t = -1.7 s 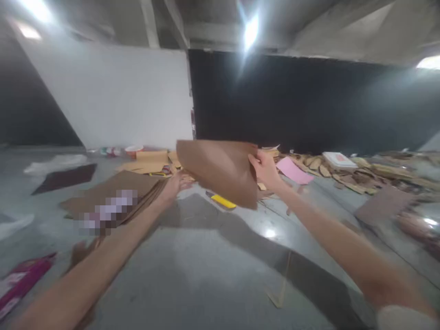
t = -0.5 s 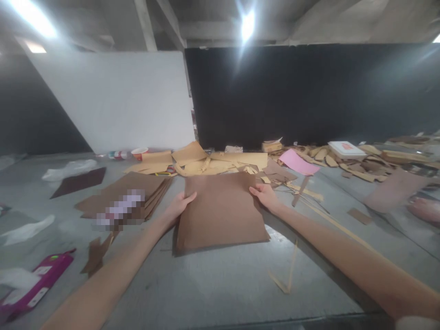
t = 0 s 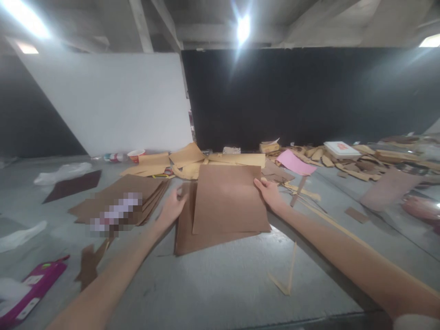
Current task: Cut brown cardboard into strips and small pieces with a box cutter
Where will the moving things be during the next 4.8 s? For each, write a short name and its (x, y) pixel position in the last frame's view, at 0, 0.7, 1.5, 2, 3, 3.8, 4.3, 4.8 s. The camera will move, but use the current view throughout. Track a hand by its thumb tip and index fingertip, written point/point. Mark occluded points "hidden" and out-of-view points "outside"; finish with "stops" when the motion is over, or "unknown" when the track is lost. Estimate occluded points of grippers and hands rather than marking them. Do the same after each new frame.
brown cardboard sheet: (229, 199) (193, 182) (180, 176) (206, 183) (223, 196) (241, 243) (238, 242) (237, 239)
stack of brown cardboard sheets: (187, 231) (214, 224) (178, 233) stops
yellow box cutter: hidden hidden (229, 197) (250, 189) (256, 195) stops
left hand: (189, 194)/(184, 187) (175, 185)/(172, 181) (169, 190)/(177, 191) (195, 194)/(196, 196) (184, 187)/(195, 190) (233, 229)/(237, 232) (235, 228)/(239, 226) (232, 227)/(237, 225)
right hand: (254, 180)/(255, 189) (247, 194)/(244, 194) (232, 201)/(232, 197) (252, 193)/(249, 197) (254, 201)/(249, 197) (243, 207)/(241, 200) (242, 208)/(241, 200) (248, 202)/(242, 204)

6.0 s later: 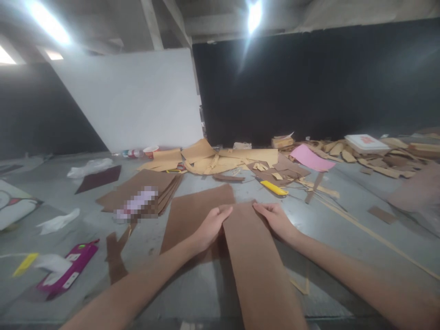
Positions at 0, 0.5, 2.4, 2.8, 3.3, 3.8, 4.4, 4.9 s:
brown cardboard sheet: (258, 261) (261, 262) (233, 207) (218, 245) (213, 239) (214, 240) (215, 242) (216, 224)
right hand: (253, 204)/(251, 216) (251, 207)/(249, 218) (260, 197)/(257, 201) (248, 210)/(248, 218) (249, 209)/(257, 217) (249, 209)/(252, 216) (248, 208)/(255, 216) (251, 203)/(258, 210)

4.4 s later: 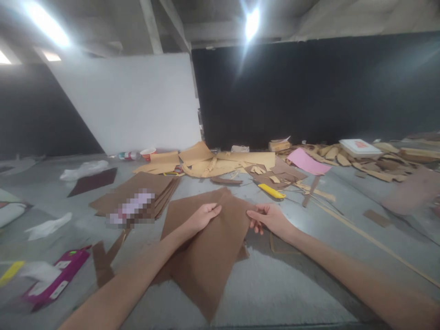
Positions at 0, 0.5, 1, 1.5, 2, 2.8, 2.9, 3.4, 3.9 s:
brown cardboard sheet: (213, 247) (214, 229) (225, 256) (249, 223) (247, 214) (237, 221) (235, 222) (228, 213) (231, 195)
left hand: (223, 207)/(226, 214) (228, 192)/(224, 203) (253, 222)/(234, 226) (226, 209)/(209, 211) (223, 196)/(222, 199) (223, 197)/(220, 202) (219, 196)/(216, 200) (223, 190)/(220, 192) unknown
right hand: (246, 212)/(253, 220) (249, 207)/(256, 214) (244, 215)/(250, 223) (265, 194)/(268, 201) (266, 194)/(269, 202) (225, 200)/(231, 206) (227, 199)/(232, 205) (241, 196)/(244, 202) (242, 178)/(248, 185)

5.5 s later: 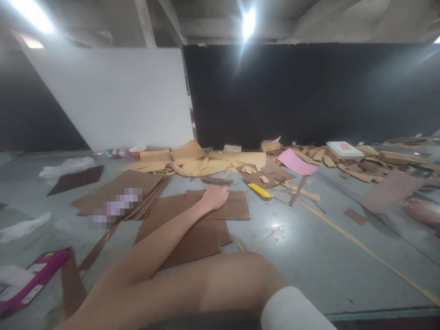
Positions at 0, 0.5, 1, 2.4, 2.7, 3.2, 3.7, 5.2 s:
brown cardboard sheet: (223, 207) (224, 208) (227, 210) (235, 202) (232, 187) (213, 199) (211, 201) (196, 200)
yellow box cutter: (260, 191) (260, 191) (260, 191) (260, 191) (260, 191) (260, 191) (253, 189) (240, 221)
left hand: (226, 192)/(225, 195) (225, 192)/(225, 195) (223, 182)/(224, 189) (196, 188)/(194, 195) (209, 186)/(214, 192) (203, 193)/(207, 195) (201, 193)/(199, 191) (221, 219)/(228, 210)

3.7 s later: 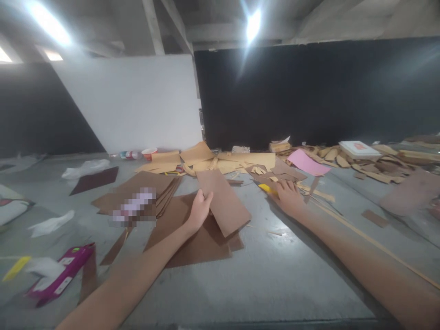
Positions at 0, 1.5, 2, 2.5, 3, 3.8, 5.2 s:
brown cardboard sheet: (223, 201) (208, 199) (217, 202) (243, 210) (253, 216) (244, 222) (231, 204)
yellow box cutter: (267, 189) (259, 219) (294, 189) (266, 206) (267, 208) (260, 210) (278, 251)
left hand: (212, 193)/(210, 191) (234, 219)/(240, 209) (237, 227)/(247, 218) (252, 256)/(272, 246) (247, 253)/(250, 218) (233, 214)/(238, 205) (248, 231)/(257, 224)
right hand: (269, 193)/(271, 187) (257, 224)/(264, 222) (292, 195)/(294, 200) (257, 215)/(258, 213) (264, 212)/(260, 201) (256, 216)/(251, 211) (284, 261)/(281, 254)

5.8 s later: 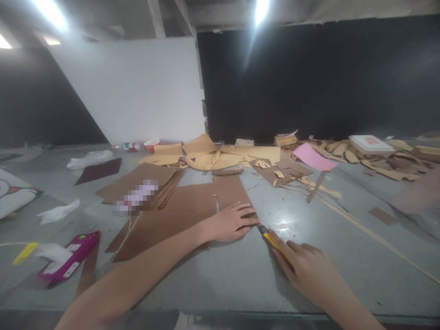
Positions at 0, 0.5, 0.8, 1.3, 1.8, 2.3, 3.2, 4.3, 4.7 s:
yellow box cutter: (272, 240) (272, 238) (274, 239) (273, 234) (275, 229) (275, 241) (274, 232) (282, 257) (275, 238)
left hand: (251, 230)/(264, 223) (250, 229)/(262, 223) (250, 230)/(262, 220) (250, 230)/(263, 219) (249, 230)/(259, 216) (253, 233)/(261, 219) (253, 236)/(260, 214) (255, 237)/(259, 211) (256, 232)/(258, 215)
right hand: (279, 253)/(268, 235) (279, 250)/(270, 232) (283, 250)/(273, 234) (281, 243)/(271, 227) (282, 237)/(270, 224) (283, 251)/(268, 233) (280, 239)/(267, 225) (293, 265)/(273, 246) (281, 247)/(269, 231)

